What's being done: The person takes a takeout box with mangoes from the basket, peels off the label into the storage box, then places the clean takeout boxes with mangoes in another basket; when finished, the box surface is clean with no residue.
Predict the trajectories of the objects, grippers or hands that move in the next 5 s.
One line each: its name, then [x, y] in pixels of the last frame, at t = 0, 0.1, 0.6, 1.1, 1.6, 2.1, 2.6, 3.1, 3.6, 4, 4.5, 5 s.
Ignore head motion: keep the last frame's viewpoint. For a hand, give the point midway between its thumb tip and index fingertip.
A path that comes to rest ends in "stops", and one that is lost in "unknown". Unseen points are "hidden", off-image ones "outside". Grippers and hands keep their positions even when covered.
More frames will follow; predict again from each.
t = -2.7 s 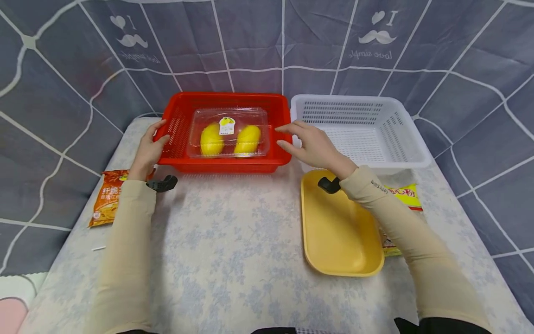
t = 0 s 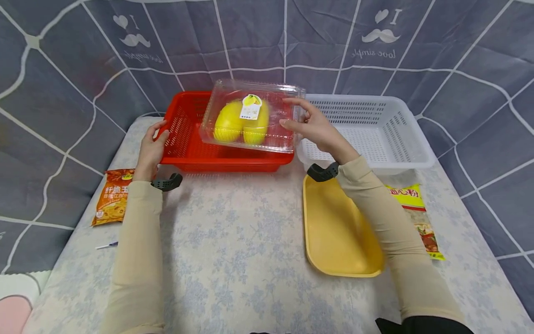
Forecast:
clear plastic takeout box with two mangoes: [253, 116] [260, 117] [281, 155] [261, 199] [243, 206] [237, 207] stops
small white and yellow label sticker: [251, 107] [260, 108] [283, 147] [261, 188] [239, 199] [236, 200] stops
left hand: [162, 123] [162, 123] [162, 123] [162, 123] [162, 123] [162, 123] [155, 126] [213, 193] [222, 202] stops
right hand: [279, 112] [289, 114] [319, 153] [299, 191] [273, 202] [269, 204] [267, 202] [269, 201] [271, 198] [264, 184] [236, 186] [231, 193]

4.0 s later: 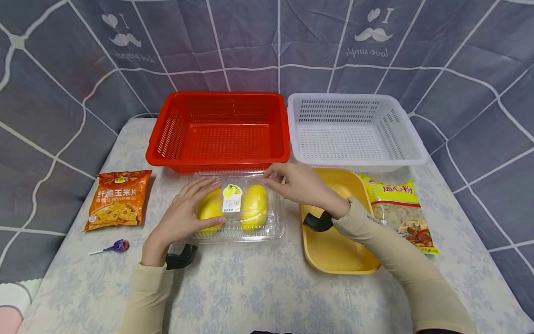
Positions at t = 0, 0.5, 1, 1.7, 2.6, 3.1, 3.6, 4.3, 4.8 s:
small white and yellow label sticker: [232, 199] [232, 199] [231, 199] [231, 199] [318, 200] [329, 219] stops
right hand: [261, 184] [233, 187] [228, 194] [231, 190] [320, 194] [329, 211] [329, 210] [342, 179] [417, 122]

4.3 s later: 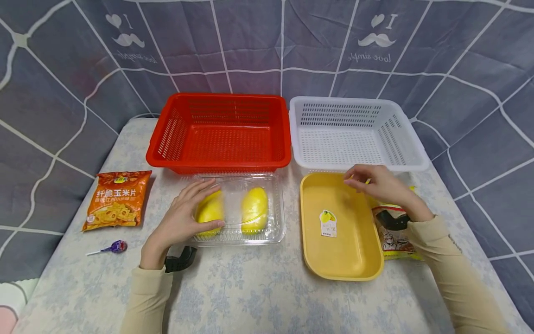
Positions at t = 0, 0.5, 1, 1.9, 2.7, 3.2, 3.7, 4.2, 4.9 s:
clear plastic takeout box with two mangoes: hidden hidden hidden [232, 206] [232, 208] [250, 198] [311, 127] [349, 117] [350, 139]
right hand: [343, 183] [419, 128] [419, 133] stops

